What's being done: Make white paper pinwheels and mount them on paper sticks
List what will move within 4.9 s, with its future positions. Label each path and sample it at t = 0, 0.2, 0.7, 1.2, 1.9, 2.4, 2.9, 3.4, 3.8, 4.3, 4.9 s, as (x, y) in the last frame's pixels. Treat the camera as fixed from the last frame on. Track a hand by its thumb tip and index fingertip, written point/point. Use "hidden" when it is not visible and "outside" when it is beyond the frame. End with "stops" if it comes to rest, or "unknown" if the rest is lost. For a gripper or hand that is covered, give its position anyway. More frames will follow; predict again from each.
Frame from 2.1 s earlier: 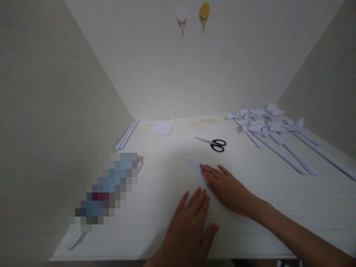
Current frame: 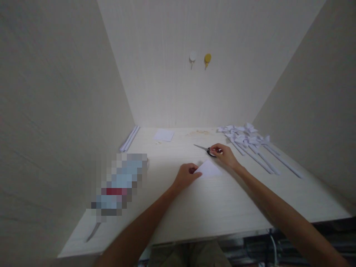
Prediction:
white paper square: (209, 170) (201, 162) (195, 145) (186, 143) (187, 144) (188, 144) (188, 145) (182, 142) (186, 144) (192, 144) (204, 155)
black-handled scissors: (208, 150) (208, 150) (215, 153) (209, 154) (208, 162) (208, 162) (208, 162) (209, 160) (209, 149) (205, 149) (208, 146)
left hand: (201, 174)/(199, 174) (198, 165)/(193, 166) (197, 153)/(193, 150) (188, 149)/(187, 148) (189, 149)/(188, 148) (190, 150)/(189, 149) (190, 150)/(189, 149) (183, 149)/(184, 147) (187, 150)/(188, 148) (190, 152)/(193, 150) (197, 159)/(204, 153)
right hand: (210, 153)/(210, 151) (211, 152)/(211, 150) (220, 156)/(220, 155) (212, 159)/(211, 158) (207, 168)/(213, 169) (208, 168)/(213, 170) (208, 168)/(214, 170) (211, 164)/(214, 164) (213, 152)/(213, 150) (207, 147)/(206, 146) (210, 148)/(203, 150)

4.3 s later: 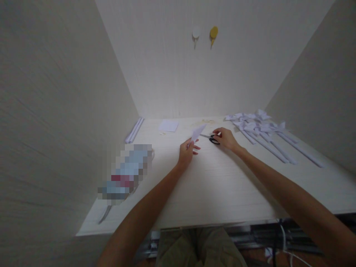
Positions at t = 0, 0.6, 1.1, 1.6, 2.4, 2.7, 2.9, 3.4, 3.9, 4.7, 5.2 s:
white paper square: (197, 133) (210, 143) (210, 143) (207, 144) (207, 146) (207, 148) (206, 149) (206, 149) (198, 142) (201, 144) (207, 148)
left hand: (195, 140)/(198, 139) (202, 148)/(209, 142) (209, 148)/(210, 143) (201, 142)/(201, 148) (205, 147)/(203, 145) (206, 149)/(202, 144) (207, 149)/(202, 144) (207, 148)/(201, 143) (200, 141)/(194, 138) (199, 139)/(196, 139) (208, 148)/(202, 142)
right hand: (213, 136)/(212, 135) (216, 136)/(209, 139) (215, 139)/(210, 138) (215, 146)/(211, 139) (211, 142)/(210, 140) (210, 143)/(209, 142) (210, 143)/(209, 143) (209, 144)/(208, 143) (206, 150)/(204, 149) (206, 152)/(204, 149) (211, 142)/(209, 141)

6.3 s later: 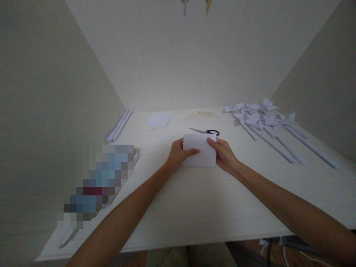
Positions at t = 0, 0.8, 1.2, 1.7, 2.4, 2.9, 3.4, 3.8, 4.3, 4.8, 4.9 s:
white paper square: (200, 150) (200, 150) (199, 151) (197, 153) (201, 148) (201, 148) (194, 143) (186, 137) (186, 136) (183, 136) (182, 136)
black-handled scissors: (206, 132) (206, 132) (206, 132) (206, 132) (206, 132) (206, 132) (207, 134) (205, 135) (211, 139) (219, 130) (216, 129)
left hand: (201, 151)/(196, 143) (201, 150)/(195, 142) (193, 140)/(193, 144) (189, 136)/(192, 144) (199, 149)/(198, 151) (198, 149)/(198, 149) (192, 142)/(192, 143) (186, 138)/(185, 137) (185, 137)/(184, 137) (182, 137)/(181, 137) (182, 136)/(181, 137)
right hand: (207, 139)/(204, 140) (210, 137)/(210, 142) (211, 135)/(212, 142) (210, 136)/(209, 143) (216, 132)/(213, 138) (213, 133)/(212, 142) (209, 137)/(211, 134) (214, 137)/(211, 134) (218, 141)/(220, 141) (222, 134)/(223, 137) (219, 136)/(219, 135)

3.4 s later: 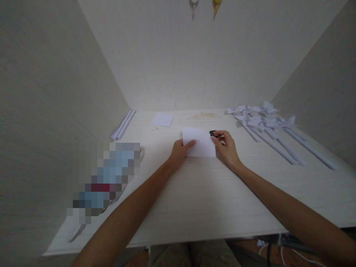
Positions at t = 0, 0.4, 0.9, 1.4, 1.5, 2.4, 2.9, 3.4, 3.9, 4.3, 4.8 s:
white paper square: (199, 142) (190, 136) (190, 136) (188, 135) (187, 136) (188, 135) (188, 135) (187, 134) stops
black-handled scissors: (212, 133) (210, 135) (215, 139) (224, 131) (222, 129) (211, 140) (209, 142) stops
left hand: (197, 141)/(196, 142) (190, 137)/(189, 137) (189, 137)/(188, 136) (187, 136)/(186, 136) (187, 135)/(186, 136) (188, 136)/(186, 135) (186, 135)/(184, 134) stops
right hand: (213, 138)/(214, 135) (217, 137)/(214, 135) (220, 142)/(222, 141) (225, 135)/(225, 138) (222, 136)/(222, 136) (214, 147)/(214, 145) stops

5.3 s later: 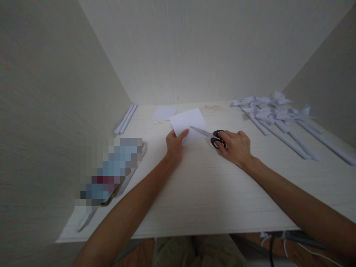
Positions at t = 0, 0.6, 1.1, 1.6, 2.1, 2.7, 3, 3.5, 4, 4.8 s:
black-handled scissors: (211, 136) (222, 132) (220, 139) (220, 142) stops
left hand: (189, 129)/(186, 127) (183, 124)/(181, 123) (183, 124)/(180, 122) (184, 124)/(181, 122) (184, 124)/(181, 123) (184, 125)/(182, 123) stops
right hand: (217, 141)/(218, 138) (223, 138)/(227, 146) (223, 145)/(234, 150) (222, 146)/(233, 152) (223, 148)/(234, 152) (222, 149)/(233, 152) stops

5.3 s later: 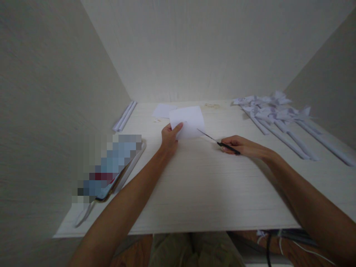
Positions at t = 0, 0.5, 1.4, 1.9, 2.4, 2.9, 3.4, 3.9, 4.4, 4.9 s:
left hand: (184, 123)/(183, 122) (184, 123)/(182, 122) (185, 124)/(183, 123) (189, 126)/(187, 126) stops

